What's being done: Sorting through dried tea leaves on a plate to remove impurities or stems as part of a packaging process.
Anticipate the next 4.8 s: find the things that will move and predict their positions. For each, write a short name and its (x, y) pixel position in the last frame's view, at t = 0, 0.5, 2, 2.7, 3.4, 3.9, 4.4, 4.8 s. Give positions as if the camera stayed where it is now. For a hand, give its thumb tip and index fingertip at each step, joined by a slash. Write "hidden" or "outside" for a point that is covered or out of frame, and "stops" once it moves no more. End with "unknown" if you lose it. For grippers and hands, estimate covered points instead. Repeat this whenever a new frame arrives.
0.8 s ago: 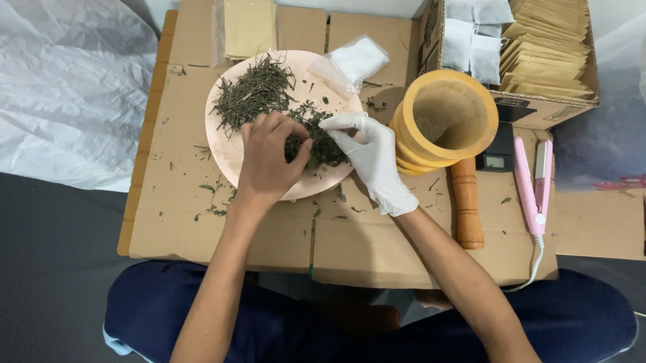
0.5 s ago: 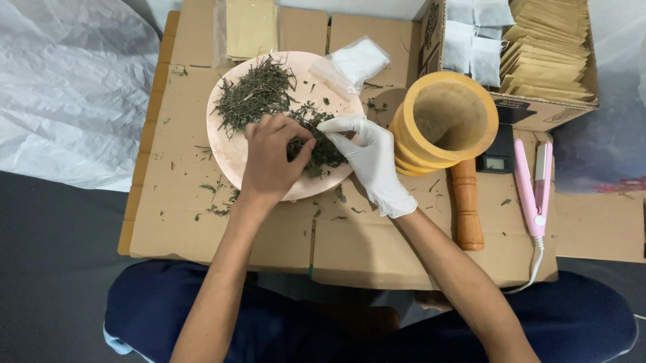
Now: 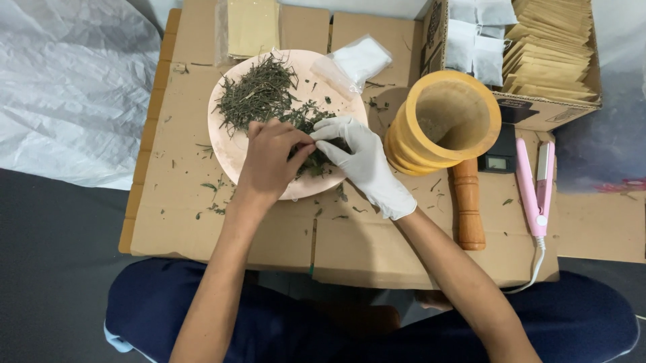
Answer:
thin dried tea stem: (314, 142) (316, 142) (312, 141) (302, 129) (237, 95) hidden hidden hidden
tea sprig with a broad green leaf: hidden hidden hidden hidden (310, 163) (314, 154) (318, 144) (309, 132)
left hand: (313, 150)/(311, 148) (316, 151)/(316, 146) (312, 143)/(319, 132) (299, 129)/(299, 129) (235, 98)/(234, 95) (274, 120)/(272, 110) (306, 146)/(304, 141) (295, 133)/(293, 130)
right hand: (314, 141)/(311, 129) (316, 134)/(314, 128) (315, 143)/(314, 136) (316, 143)/(313, 136) (340, 131)/(334, 126) (312, 161)/(299, 133) (326, 138)/(313, 125) (336, 132)/(324, 118)

